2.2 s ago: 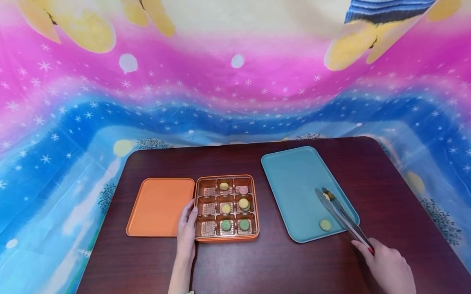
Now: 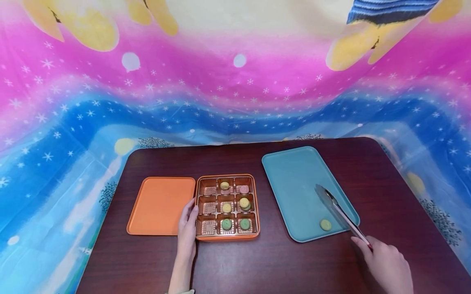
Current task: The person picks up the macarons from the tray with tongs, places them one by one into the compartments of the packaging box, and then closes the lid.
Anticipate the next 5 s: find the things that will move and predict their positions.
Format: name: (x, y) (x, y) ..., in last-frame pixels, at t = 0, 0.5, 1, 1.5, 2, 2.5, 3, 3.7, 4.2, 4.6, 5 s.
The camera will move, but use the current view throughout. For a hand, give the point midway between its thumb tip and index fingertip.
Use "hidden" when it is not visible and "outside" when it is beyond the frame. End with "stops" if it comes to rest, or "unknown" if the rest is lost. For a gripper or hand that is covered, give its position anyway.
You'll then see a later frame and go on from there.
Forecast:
red-handled metal tongs: (351, 225) (341, 220) (327, 216) (313, 213) (300, 212) (285, 210) (266, 213) (240, 226) (237, 230) (238, 230) (242, 226)
yellow macaron: (327, 195) (318, 190) hidden hidden hidden hidden hidden hidden (211, 225) stops
right hand: (363, 246) (352, 240) (338, 236) (326, 233) (316, 231) (301, 230) (282, 233) (258, 243) (254, 246) (254, 245) (258, 244)

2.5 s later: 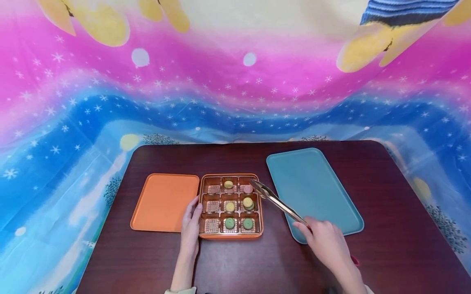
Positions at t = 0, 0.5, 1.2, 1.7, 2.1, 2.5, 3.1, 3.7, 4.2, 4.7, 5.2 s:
red-handled metal tongs: (290, 212) (271, 213) (244, 226) (241, 229) (241, 229) (246, 226) (266, 227) (311, 224) (336, 229) (356, 240) (368, 248)
right hand: (305, 232) (286, 234) (262, 243) (258, 246) (258, 245) (262, 244) (281, 245) (322, 242) (346, 248) (367, 262) (378, 272)

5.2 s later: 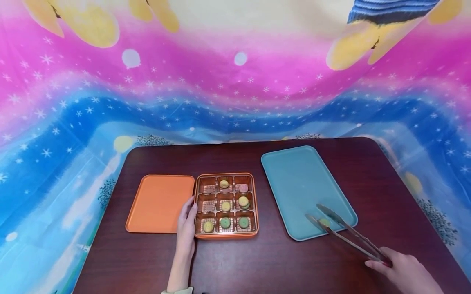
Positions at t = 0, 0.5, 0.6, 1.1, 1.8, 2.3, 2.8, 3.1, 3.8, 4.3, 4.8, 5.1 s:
red-handled metal tongs: (361, 243) (359, 243) (358, 242) (353, 238) (344, 231) (343, 229) (341, 227) (335, 221) (319, 214) (303, 204) (280, 200) (266, 200)
green macaron: (324, 223) (325, 222) (324, 221) (322, 216) (315, 208) (314, 206) (312, 202) (307, 197) (290, 190) (274, 183) (253, 183) (239, 185)
right hand: (372, 266) (368, 266) (368, 265) (367, 259) (357, 250) (356, 249) (355, 246) (351, 242) (334, 233) (319, 223) (297, 218) (283, 218)

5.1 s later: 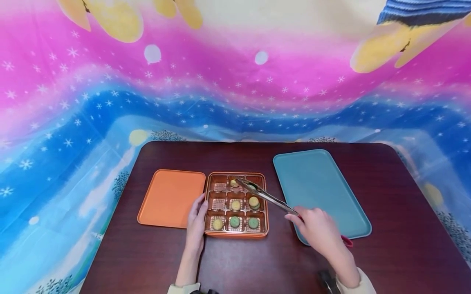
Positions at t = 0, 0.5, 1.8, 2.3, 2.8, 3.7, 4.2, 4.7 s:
red-handled metal tongs: (278, 203) (252, 207) (302, 200) (350, 212) (394, 221) (399, 223) (396, 229) (396, 231)
green macaron: (251, 185) (228, 195) (219, 204) stops
left hand: (207, 197) (207, 197) (207, 198) (207, 198) (208, 198) (208, 197) (208, 197) (197, 202)
right hand: (295, 221) (273, 224) (311, 219) (359, 231) (398, 240) (402, 243) (400, 251) (393, 225)

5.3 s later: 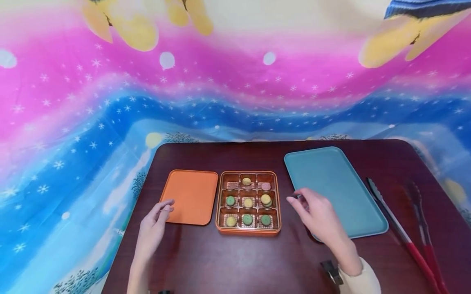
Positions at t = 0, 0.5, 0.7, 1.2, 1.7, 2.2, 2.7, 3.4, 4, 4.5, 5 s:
orange box lid: (189, 197) (189, 197) (189, 197) (189, 197) (186, 197) (178, 203) (174, 185) (215, 178) (245, 183) (249, 192) (249, 196)
left hand: (173, 203) (159, 204) (154, 204) (144, 203) (152, 206) (151, 212) (149, 201) (197, 185) (219, 185) (218, 188) (224, 192)
right hand: (295, 199) (263, 196) (244, 198) (202, 204) (204, 206) (200, 208) (206, 194) (260, 172) (276, 176) (280, 184) (279, 192)

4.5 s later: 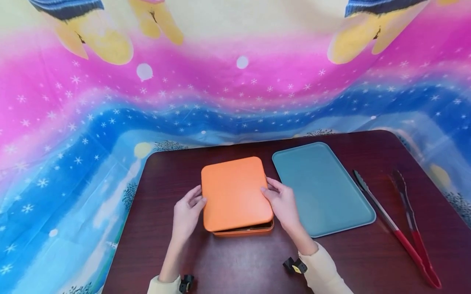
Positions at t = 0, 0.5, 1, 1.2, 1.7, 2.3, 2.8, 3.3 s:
left hand: (206, 192) (212, 195) (216, 197) (218, 198) (217, 201) (215, 210) (215, 211) unknown
right hand: (265, 183) (265, 191) (265, 194) (265, 194) (268, 198) (270, 207) (269, 208) unknown

